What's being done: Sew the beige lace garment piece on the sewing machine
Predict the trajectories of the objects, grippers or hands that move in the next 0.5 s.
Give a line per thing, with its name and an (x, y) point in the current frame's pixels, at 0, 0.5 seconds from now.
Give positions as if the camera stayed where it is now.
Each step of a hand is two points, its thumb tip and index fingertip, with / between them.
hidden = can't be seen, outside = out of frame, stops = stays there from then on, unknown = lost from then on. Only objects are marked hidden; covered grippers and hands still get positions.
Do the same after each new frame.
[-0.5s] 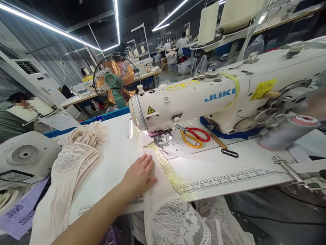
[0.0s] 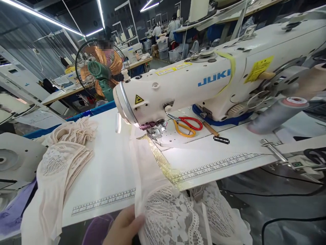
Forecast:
beige lace garment piece: (168, 212) (158, 210)
left hand: (145, 217)/(150, 217) (140, 204)/(147, 199)

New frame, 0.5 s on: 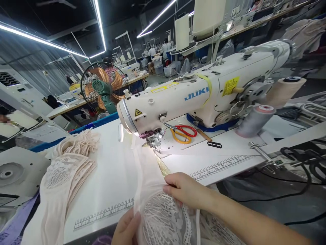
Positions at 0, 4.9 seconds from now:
beige lace garment piece: (160, 214) (150, 175)
left hand: (142, 209)/(149, 206) (148, 160)/(151, 160)

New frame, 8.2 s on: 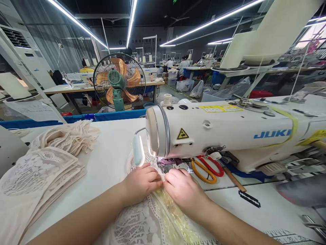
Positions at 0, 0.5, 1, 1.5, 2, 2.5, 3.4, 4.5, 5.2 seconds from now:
beige lace garment piece: (140, 214) (138, 203) (137, 194) (139, 203) (144, 195) (152, 206) (155, 210) (157, 201) (157, 194)
left hand: (158, 184)/(165, 186) (155, 175)/(161, 174) (152, 164)/(160, 162) (149, 197)/(154, 191) (149, 169)/(147, 172) (142, 189)/(155, 172) (160, 193)/(164, 179) (162, 193)/(160, 176) (152, 221)/(155, 179)
right hand: (171, 185)/(171, 193) (176, 185)/(166, 183) (177, 187)/(167, 185) (178, 191)/(170, 193) outside/(149, 213) (171, 213)/(163, 197) (175, 209)/(165, 188) (171, 200)/(162, 181) (184, 211)/(171, 203)

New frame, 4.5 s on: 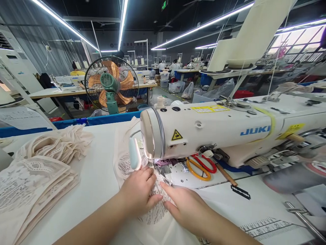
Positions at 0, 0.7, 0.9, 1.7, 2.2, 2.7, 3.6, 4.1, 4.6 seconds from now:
beige lace garment piece: (155, 204) (155, 197) (153, 194) (146, 181) (149, 184) (151, 186) (148, 179) (149, 174) (146, 167)
left hand: (160, 196)/(157, 178) (152, 226)/(153, 181) (147, 212)/(150, 175) (139, 180)/(141, 160) (140, 173)/(140, 160) (140, 170)/(139, 160) (175, 244)/(172, 222) (167, 229)/(169, 208) (159, 205)/(163, 192)
right hand: (169, 201)/(160, 183) (182, 212)/(169, 205) (178, 206)/(165, 195) (180, 208)/(159, 177) (193, 235)/(168, 199) (196, 236)/(170, 204) (205, 238)/(182, 224) (191, 219)/(172, 207) (190, 211)/(164, 187)

